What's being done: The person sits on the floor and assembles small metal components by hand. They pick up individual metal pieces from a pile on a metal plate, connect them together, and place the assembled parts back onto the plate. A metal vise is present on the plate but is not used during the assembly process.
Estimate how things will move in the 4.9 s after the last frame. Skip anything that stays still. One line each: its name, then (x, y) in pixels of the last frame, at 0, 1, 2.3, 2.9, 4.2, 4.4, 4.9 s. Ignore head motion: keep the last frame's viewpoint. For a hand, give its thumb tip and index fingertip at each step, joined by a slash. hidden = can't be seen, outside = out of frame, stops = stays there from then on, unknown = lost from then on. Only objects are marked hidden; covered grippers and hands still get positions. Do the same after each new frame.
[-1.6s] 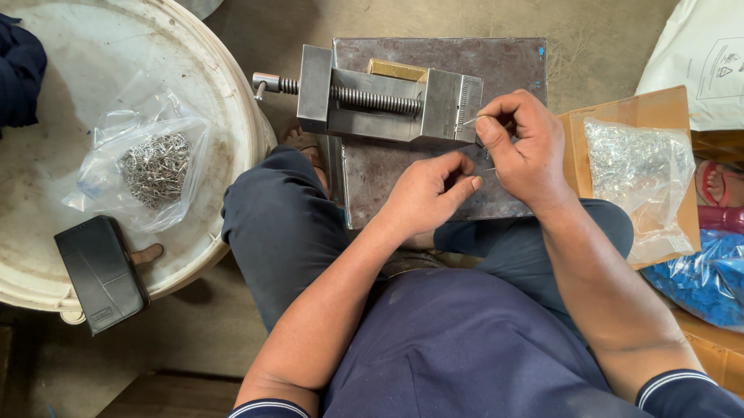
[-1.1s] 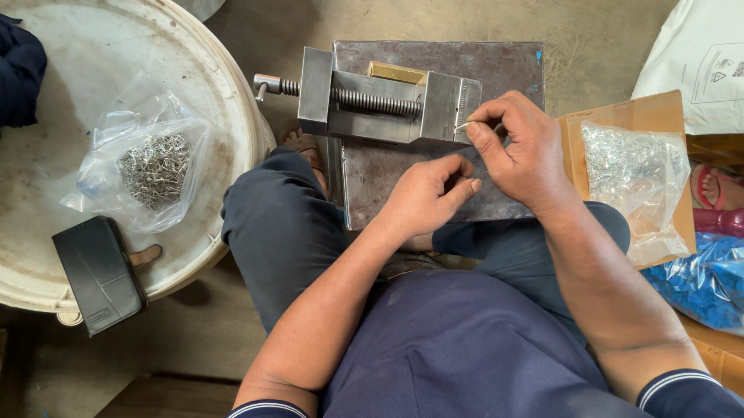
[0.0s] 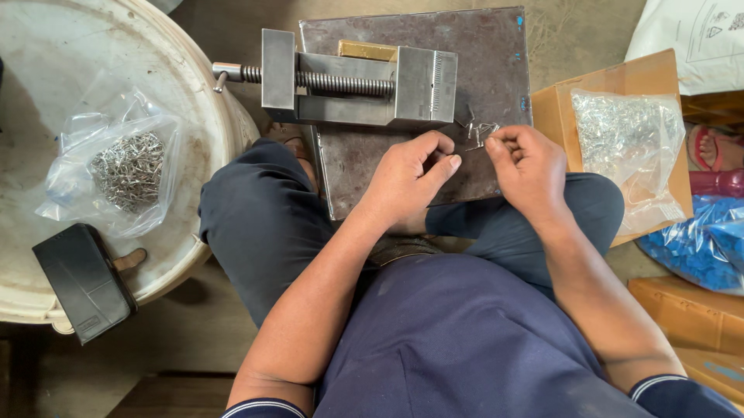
small metal pin: (475, 147) (465, 161) (451, 134) (434, 112) hidden hidden hidden
small metal pin: hidden hidden hidden hidden hidden (457, 154) (440, 152)
left hand: (457, 162)/(450, 155) (459, 166)/(457, 149) (444, 150)/(450, 143) (453, 153)/(449, 135) (451, 151)/(444, 135) (455, 155)/(453, 154) (436, 137)/(442, 156)
right hand: (490, 141)/(496, 138) (473, 156)/(473, 164) (457, 133)/(462, 129) (446, 113)/(441, 101) (463, 140)/(469, 137) (455, 159)/(463, 156) (439, 162)/(450, 150)

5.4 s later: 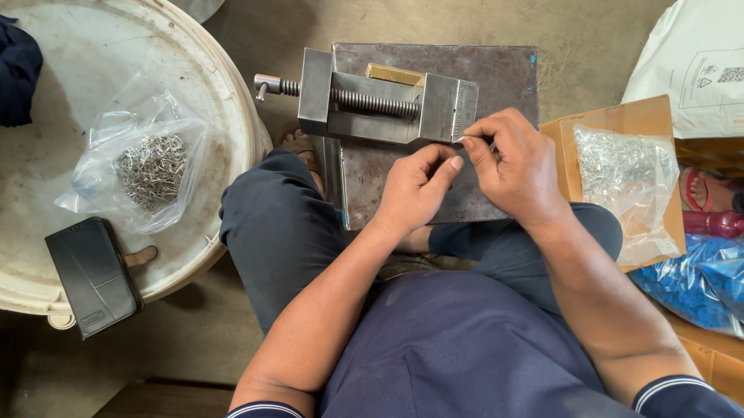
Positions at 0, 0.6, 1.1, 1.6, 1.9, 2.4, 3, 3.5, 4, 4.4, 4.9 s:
small metal pin: (460, 139) (461, 123) hidden hidden hidden hidden hidden hidden hidden hidden hidden
small metal pin: hidden hidden hidden hidden hidden (471, 172) (470, 169) (463, 169) (472, 155) (465, 152) (462, 152)
left hand: (460, 160)/(460, 162) (466, 168)/(457, 158) (464, 172)/(455, 160) (467, 175)/(457, 157) (471, 176)/(459, 160) (470, 177)/(465, 177) (467, 171)/(461, 184) (459, 161)/(464, 174) (474, 177)/(464, 184) (475, 179)/(465, 185) (475, 183)/(468, 184)
right hand: (467, 139)/(474, 135) (473, 131)/(471, 119) (505, 131)/(508, 125) (480, 141)/(492, 142) (489, 147)/(495, 146) (469, 172)/(478, 169) (466, 176)/(483, 163) (466, 173)/(470, 167) (479, 155)/(487, 150) (473, 152)/(481, 146) (470, 152)/(476, 148)

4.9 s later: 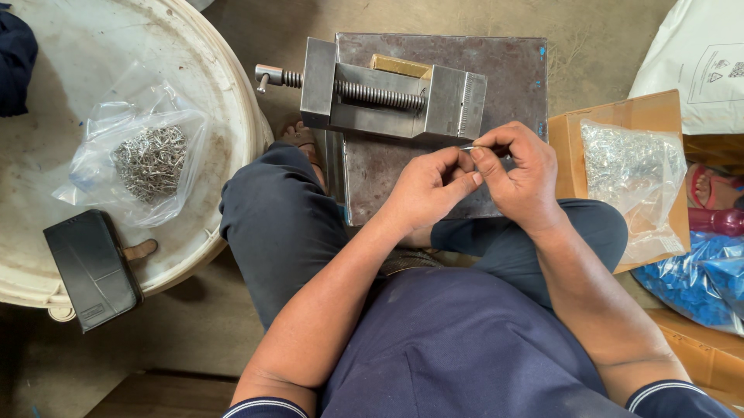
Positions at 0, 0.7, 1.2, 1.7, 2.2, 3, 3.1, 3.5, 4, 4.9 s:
small metal pin: (466, 147) (468, 149) (468, 149) (471, 144) (470, 142) (474, 140) (480, 135) (469, 133) (462, 130) hidden
left hand: (479, 180)/(471, 180) (481, 181)/(470, 182) (481, 181)/(470, 179) (482, 182)/(471, 180) (481, 180)/(468, 180) (481, 180)/(466, 181) (477, 174)/(469, 178) (481, 163)/(467, 173) (484, 167)/(475, 155) (466, 164)/(457, 167)
right hand: (475, 148)/(482, 144) (475, 149)/(483, 145) (479, 149)/(486, 145) (480, 145)/(487, 142) (479, 143)/(487, 141) (484, 142)/(493, 138) (490, 135)/(498, 131) (480, 135)/(489, 130) (474, 136)/(475, 126) (494, 168)/(497, 159)

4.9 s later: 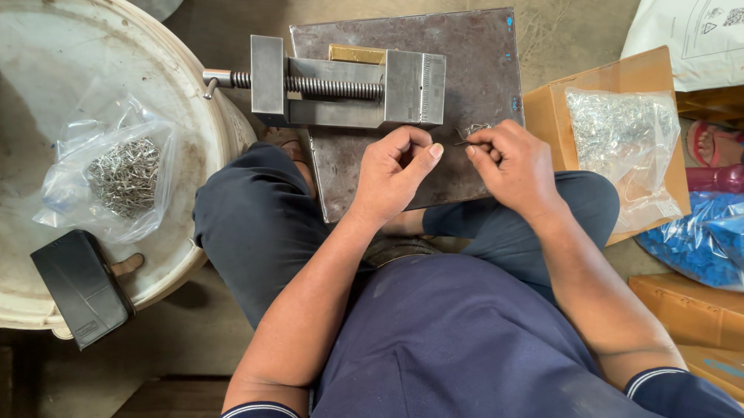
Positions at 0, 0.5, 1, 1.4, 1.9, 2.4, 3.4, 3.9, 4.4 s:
small metal pin: (463, 143) (460, 152) (458, 152) (457, 151) (453, 155) (452, 154) (448, 153) (438, 126) (433, 126)
left hand: (438, 149)/(430, 153) (435, 149)/(430, 151) (438, 151)/(430, 151) (442, 155)/(434, 152) (441, 157)/(432, 154) (452, 154)/(445, 146) (448, 165)/(451, 159) (432, 165)/(423, 145) (448, 167)/(438, 145)
right hand: (471, 149)/(474, 140) (472, 157)/(472, 146) (464, 152)/(470, 142) (462, 154)/(466, 146) (466, 155)/(467, 146) (471, 151)/(473, 140) (460, 156)/(460, 148) (455, 127)/(460, 121) (443, 126)/(448, 120)

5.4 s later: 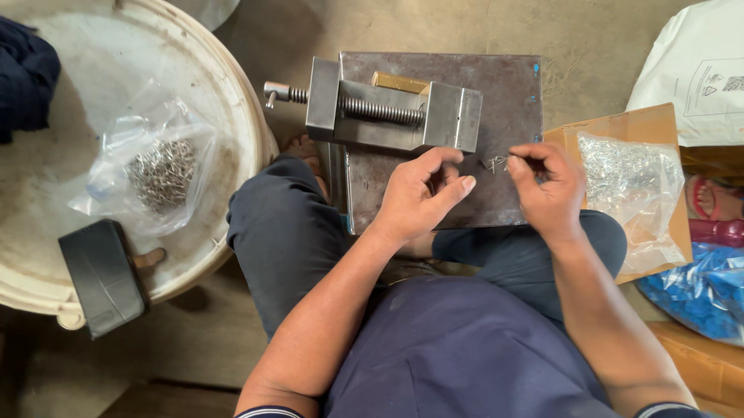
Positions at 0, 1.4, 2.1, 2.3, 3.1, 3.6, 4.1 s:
small metal pin: hidden hidden hidden hidden (470, 181) (472, 179) (465, 155)
left hand: (470, 185)/(463, 163) (362, 152)/(362, 154) (453, 190)/(442, 184) (463, 192)/(452, 183) (471, 194)/(475, 186) (470, 190)/(471, 181) (467, 193)/(461, 163)
right hand: (512, 158)/(515, 151) (522, 158)/(522, 152) (503, 170)/(503, 166) (504, 167)/(507, 163) (478, 180)/(482, 175) (482, 177)/(485, 173) (473, 154)/(474, 149)

